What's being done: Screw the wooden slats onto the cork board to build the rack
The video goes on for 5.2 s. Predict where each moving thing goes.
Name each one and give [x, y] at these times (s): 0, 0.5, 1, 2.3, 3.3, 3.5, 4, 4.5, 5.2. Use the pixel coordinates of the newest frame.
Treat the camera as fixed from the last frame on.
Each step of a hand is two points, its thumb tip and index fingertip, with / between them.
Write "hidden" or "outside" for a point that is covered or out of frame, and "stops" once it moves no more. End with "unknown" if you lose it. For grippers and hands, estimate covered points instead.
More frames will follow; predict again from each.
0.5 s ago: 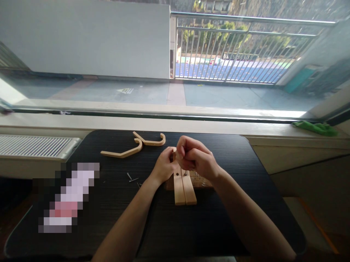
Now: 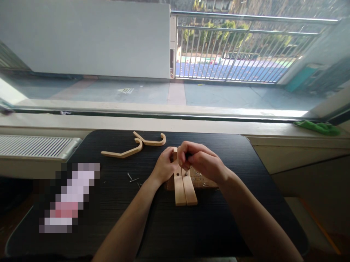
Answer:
black-handled screwdriver: [187, 158] hidden hidden [190, 163] [190, 166] [191, 166] [191, 164] stops
right hand: [190, 162]/[185, 163] [191, 164]/[193, 170] [190, 164]/[190, 168] [191, 166]/[184, 171] [194, 167]/[184, 173] [193, 169]/[184, 174] [191, 169]/[183, 168] [189, 168]/[183, 164] [187, 168]/[185, 164]

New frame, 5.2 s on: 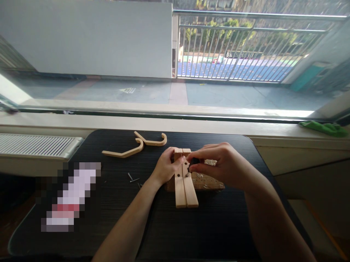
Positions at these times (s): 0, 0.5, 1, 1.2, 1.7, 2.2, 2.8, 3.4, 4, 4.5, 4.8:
right hand: [188, 169]/[186, 165] [187, 169]/[186, 164] [189, 165]/[189, 165] [187, 167]/[186, 163] [191, 164]/[175, 156] [197, 164]/[182, 162] [195, 162]/[183, 159] [193, 165]/[183, 160] [192, 164]/[185, 158] [192, 164]/[188, 160] [191, 164]/[190, 161]

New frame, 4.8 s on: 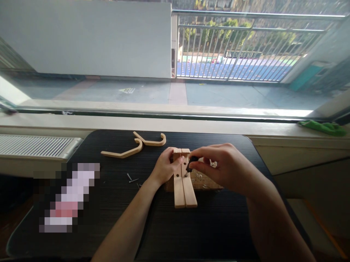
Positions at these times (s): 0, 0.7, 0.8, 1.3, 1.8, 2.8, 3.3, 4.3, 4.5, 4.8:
right hand: [190, 164]/[189, 162] [189, 163]/[176, 156] [192, 162]/[174, 154] [194, 162]/[178, 155] [192, 163]/[180, 155] [190, 166]/[186, 163] [190, 164]/[189, 163] [193, 153]/[187, 148] [190, 154]/[185, 150] [189, 156]/[185, 152]

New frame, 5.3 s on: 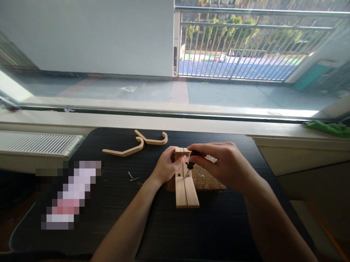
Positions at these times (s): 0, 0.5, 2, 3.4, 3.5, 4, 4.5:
right hand: [191, 157]/[186, 154] [194, 156]/[190, 153] [195, 147]/[193, 143] [197, 162]/[182, 158] [197, 162]/[183, 160] [196, 159]/[186, 157] [191, 162]/[188, 160]

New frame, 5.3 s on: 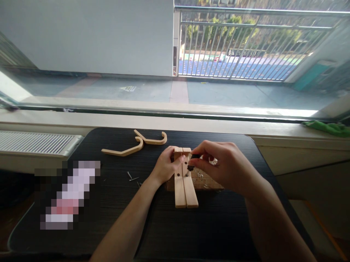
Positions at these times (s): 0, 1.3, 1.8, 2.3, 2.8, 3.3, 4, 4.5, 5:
right hand: [190, 161]/[194, 159] [187, 162]/[181, 161] [192, 165]/[176, 163] [192, 161]/[181, 160] [189, 161]/[181, 158] [188, 163]/[184, 161] [187, 164]/[186, 162] [186, 163]/[191, 165] [187, 166]/[195, 165]

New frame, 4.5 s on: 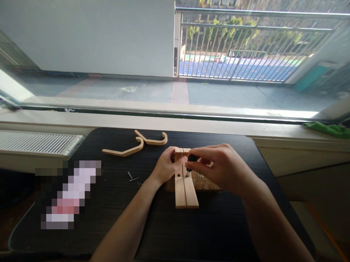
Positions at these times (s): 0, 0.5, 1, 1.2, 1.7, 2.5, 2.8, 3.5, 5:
black-handled screwdriver: [191, 162] [193, 161] [190, 170] [189, 170] [188, 169] [188, 168] [189, 168] [190, 169] [188, 172]
right hand: [186, 163]/[192, 165] [187, 166]/[196, 166] [198, 172]/[197, 171] [200, 171]/[192, 167] [200, 174]/[193, 173] [196, 171]/[200, 172] [193, 171]/[202, 174] [194, 171]/[190, 163] [195, 170]/[187, 170]

